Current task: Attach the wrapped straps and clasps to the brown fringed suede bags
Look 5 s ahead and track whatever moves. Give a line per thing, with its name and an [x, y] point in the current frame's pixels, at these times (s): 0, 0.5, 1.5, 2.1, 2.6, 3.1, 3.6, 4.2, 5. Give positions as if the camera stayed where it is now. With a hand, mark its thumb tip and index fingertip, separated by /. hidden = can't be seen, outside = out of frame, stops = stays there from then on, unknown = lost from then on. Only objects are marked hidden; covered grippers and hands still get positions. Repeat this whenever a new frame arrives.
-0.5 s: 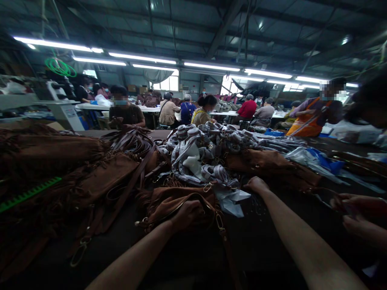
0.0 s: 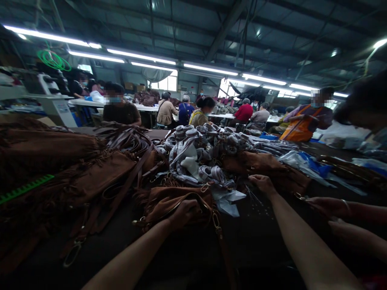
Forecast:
brown fringed suede bag: [177, 205] [176, 206] [175, 204] [174, 205] [179, 200] [184, 203] [182, 208] [180, 213] [179, 209]
grey wrapped strap with clasps: hidden hidden hidden hidden hidden [219, 170] [174, 196] [172, 199] [168, 203]
left hand: [201, 209]/[199, 214] [200, 213]/[205, 213] [199, 215]/[199, 213] [197, 209]/[197, 210] [204, 183]/[202, 187] [215, 172]/[217, 169] [175, 198]/[170, 193] unknown
right hand: [250, 177]/[250, 178] [253, 168]/[254, 165] [200, 216]/[201, 215] [199, 214]/[200, 210] [200, 210]/[198, 209] [201, 216]/[197, 214] [199, 214]/[198, 213] [200, 213]/[198, 212] [200, 208]/[198, 210]

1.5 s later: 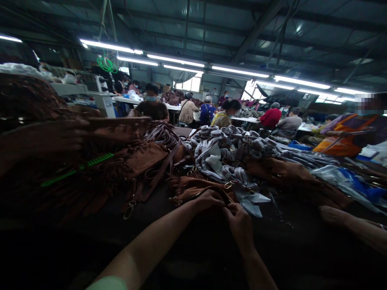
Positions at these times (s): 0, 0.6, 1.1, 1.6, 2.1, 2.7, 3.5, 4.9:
brown fringed suede bag: [203, 193] [203, 193] [206, 190] [210, 194] [208, 198] [207, 201] [207, 197] [205, 195]
grey wrapped strap with clasps: hidden hidden hidden [244, 170] [202, 186] [201, 187] stops
left hand: [225, 206]/[224, 205] [223, 200]/[223, 202] [231, 179]/[228, 182] [240, 173]/[242, 170] [203, 188]/[198, 183] unknown
right hand: [225, 207]/[225, 207] [226, 205]/[225, 202] [225, 203]/[222, 202] [225, 208]/[221, 206] [224, 206]/[222, 205] [225, 205]/[222, 204] [226, 199]/[223, 202] [250, 185]/[245, 184]

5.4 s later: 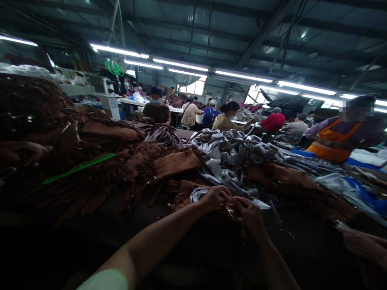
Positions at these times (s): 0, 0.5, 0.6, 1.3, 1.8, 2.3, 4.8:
brown fringed suede bag: [203, 201] [203, 201] [203, 202] [203, 201] [204, 202] [203, 202] [210, 202]
left hand: [232, 201]/[231, 198] [233, 204]/[226, 198] [232, 204]/[226, 199] [233, 205]/[225, 200] [234, 207]/[226, 200] [229, 199]/[225, 197] [176, 221]/[174, 210]
right hand: [232, 199]/[230, 199] [229, 204]/[227, 207] [230, 205]/[227, 206] [230, 204]/[229, 210] [232, 209]/[229, 213] [230, 207]/[228, 211] [222, 218]/[217, 215]

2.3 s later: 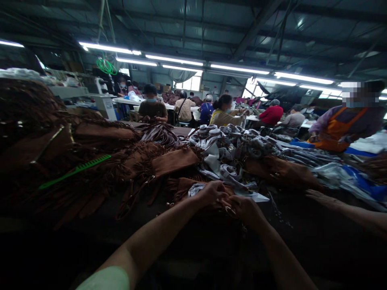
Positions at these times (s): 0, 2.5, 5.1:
left hand: [228, 194]/[223, 192] [176, 218]/[173, 207] [157, 179]/[158, 172]
right hand: [229, 202]/[226, 205] [221, 212]/[216, 209] [225, 176]/[223, 171]

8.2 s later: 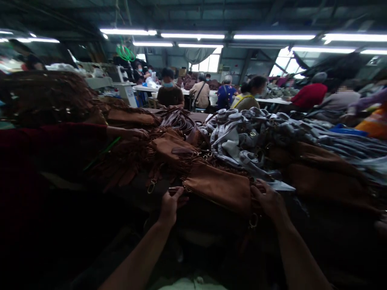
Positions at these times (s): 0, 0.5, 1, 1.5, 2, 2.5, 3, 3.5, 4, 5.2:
left hand: [184, 187]/[181, 188] [185, 191]/[181, 192] [185, 189]/[181, 190] [183, 195]/[180, 194] [182, 193]/[179, 193] [182, 193]/[180, 193] [260, 221]/[258, 214] [258, 218]/[255, 213] [261, 212]/[258, 211] [259, 224]/[258, 218]
right hand: [255, 187]/[258, 181] [246, 217]/[245, 205] [258, 216]/[259, 202] [261, 218]/[262, 217] [262, 218]/[260, 212] [266, 222]/[262, 217] [267, 215]/[263, 206] [265, 221]/[260, 214] [266, 220]/[259, 212] [261, 217]/[259, 209]

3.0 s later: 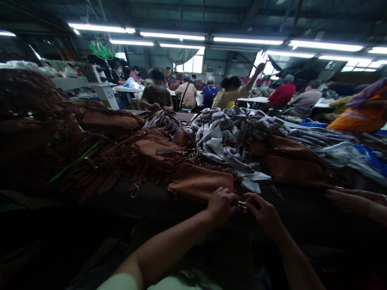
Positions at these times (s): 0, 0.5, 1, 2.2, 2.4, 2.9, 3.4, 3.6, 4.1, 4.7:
left hand: [240, 210]/[238, 203] [239, 207]/[236, 203] [241, 201]/[239, 201] [239, 212]/[238, 207] [237, 212]/[239, 211] [165, 187]/[165, 192] [176, 186]/[176, 186] [175, 183]/[174, 180] [170, 177]/[173, 176] [169, 179]/[171, 177]
right hand: [245, 204]/[243, 196] [244, 209]/[240, 203] [245, 208]/[239, 202] [241, 206]/[239, 199] [241, 202]/[239, 194] [207, 189]/[204, 183] [180, 185]/[179, 180] [182, 186]/[180, 181] [183, 181]/[181, 178] [171, 176]/[168, 174]

